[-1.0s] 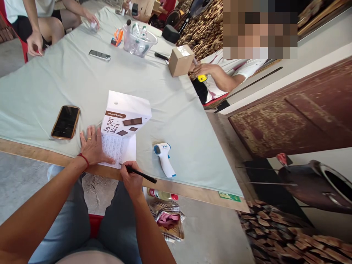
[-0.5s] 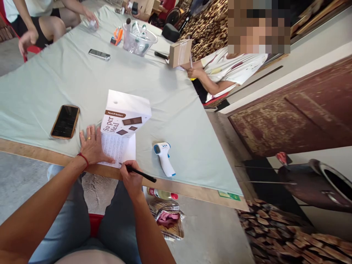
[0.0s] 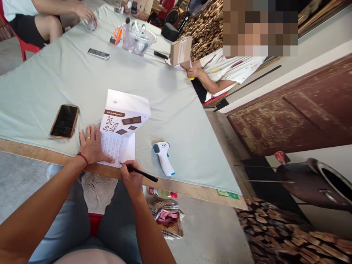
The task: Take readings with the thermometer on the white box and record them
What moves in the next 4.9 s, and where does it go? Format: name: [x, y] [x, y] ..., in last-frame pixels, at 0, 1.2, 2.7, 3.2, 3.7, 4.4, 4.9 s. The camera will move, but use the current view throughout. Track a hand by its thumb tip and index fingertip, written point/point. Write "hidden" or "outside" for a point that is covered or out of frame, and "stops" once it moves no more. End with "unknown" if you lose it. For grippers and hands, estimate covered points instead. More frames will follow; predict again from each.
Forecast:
black pen: [140, 173] [142, 174] [142, 145] stops
white and blue infrared thermometer: [164, 157] [164, 157] [164, 157] [164, 157] [163, 140] [132, 119] [132, 119]
white Super Meal box: [125, 114] [125, 114] [125, 114] [125, 114] [123, 112] [120, 109] [120, 108]

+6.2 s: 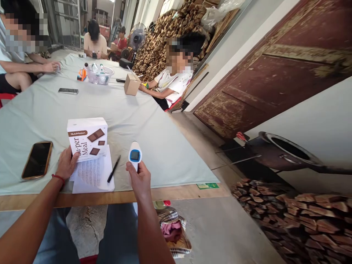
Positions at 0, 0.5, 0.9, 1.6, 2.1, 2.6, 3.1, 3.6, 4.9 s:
black pen: [114, 169] [114, 169] [113, 172] [126, 179] [113, 204] [115, 200] [114, 201] [115, 201] [118, 203]
white and blue infrared thermometer: [135, 158] [136, 159] [140, 169] stops
white Super Meal box: [88, 139] [88, 143] [88, 145] [90, 146] stops
left hand: [78, 153]/[78, 149] [80, 157]/[78, 152] [85, 160]/[80, 149] [90, 182]/[72, 159] [95, 185]/[76, 157] stops
right hand: [128, 162]/[127, 161] [131, 163]/[133, 155] [117, 170]/[109, 165] [119, 173]/[117, 176] [107, 193]/[104, 190] [104, 192]/[104, 196] [104, 193]/[105, 196] stops

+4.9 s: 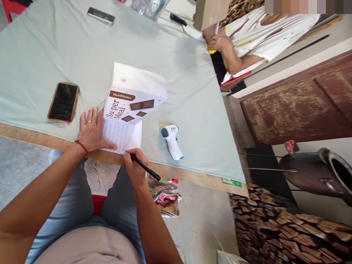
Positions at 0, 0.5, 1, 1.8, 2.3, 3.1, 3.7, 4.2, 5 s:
black pen: [144, 166] [156, 161] [137, 122] [137, 122] [137, 122] [137, 122] [137, 122] [131, 124] [146, 161]
white and blue infrared thermometer: [172, 142] [172, 142] [168, 130] [145, 86] [144, 87] [185, 124] [162, 133] [165, 142] [165, 142]
white Super Meal box: [135, 93] [135, 93] [130, 91] [126, 82] [127, 83] [130, 85] [131, 88] [132, 91] [132, 91]
left hand: [116, 145]/[101, 110] [114, 144]/[100, 110] [109, 112]/[106, 94] [105, 100]/[104, 93] [106, 100]/[104, 94] [111, 109]/[105, 96] [110, 118]/[103, 102] [111, 144]/[103, 116] [114, 150]/[109, 127]
right hand: [128, 153]/[128, 157] [147, 141]/[144, 138] [160, 136]/[168, 131] [133, 97]/[127, 106] [133, 98]/[128, 106] [169, 130]/[163, 129] [159, 139]/[166, 132] [141, 130]/[135, 127] [128, 153]/[127, 154]

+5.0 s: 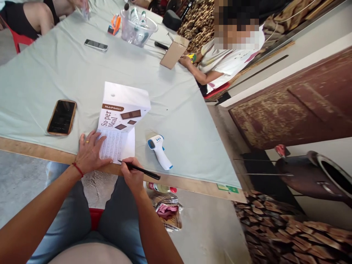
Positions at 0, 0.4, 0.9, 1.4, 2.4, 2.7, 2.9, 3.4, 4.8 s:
black pen: [141, 170] [140, 170] [142, 170] [141, 170] [141, 170] [142, 171] [141, 171] [136, 139] [136, 139]
white and blue infrared thermometer: [159, 151] [159, 151] [159, 151] [159, 151] [159, 151] [159, 151] [159, 151] [159, 151] [122, 119]
white Super Meal box: [124, 108] [124, 108] [124, 108] [124, 108] [124, 108] [124, 108] [124, 108] [124, 108] [115, 95]
left hand: [111, 160]/[106, 138] [111, 160]/[107, 138] [111, 160]/[107, 138] [111, 160]/[107, 138] [111, 159]/[107, 138] [111, 160]/[107, 138] [111, 160]/[107, 138] [103, 136]/[96, 121] [99, 108]/[99, 111]
right hand: [124, 162]/[123, 164] [123, 163]/[123, 165] [124, 163]/[123, 165] [124, 163]/[124, 165] [125, 163]/[125, 165] [126, 163]/[125, 165] [127, 163]/[126, 166] [143, 143]/[142, 130] [116, 124]/[115, 131]

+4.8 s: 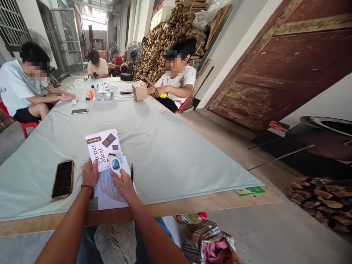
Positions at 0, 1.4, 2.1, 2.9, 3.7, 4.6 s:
black pen: [132, 173] [132, 173] [132, 182] [148, 211] stops
white and blue infrared thermometer: [115, 166] [148, 184] [162, 180] stops
white Super Meal box: [103, 149] [106, 152] [112, 160] stops
left hand: [95, 161]/[97, 162] [99, 164]/[98, 162] [112, 207]/[114, 200] [120, 214]/[123, 209] stops
right hand: [111, 171]/[113, 177] [146, 193]/[146, 181] [137, 177]/[130, 172] [131, 203]/[130, 203] [130, 208]/[131, 213] [131, 208]/[132, 213]

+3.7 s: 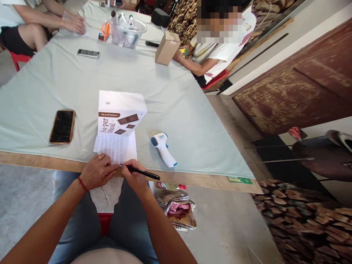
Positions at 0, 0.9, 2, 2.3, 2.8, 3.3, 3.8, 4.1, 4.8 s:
black pen: [141, 172] [142, 172] [143, 171] [143, 172] [154, 174] [128, 145] [129, 132] stops
white Super Meal box: [121, 114] [121, 114] [121, 114] [121, 114] [121, 114] [111, 100] [103, 89] [112, 86] [115, 91]
right hand: [124, 166]/[124, 169] [126, 166]/[125, 169] [127, 167]/[127, 170] [127, 166]/[128, 170] [134, 163]/[132, 165] [140, 146]/[138, 140] [109, 164]/[112, 151] [104, 169]/[105, 157] [104, 170]/[105, 158]

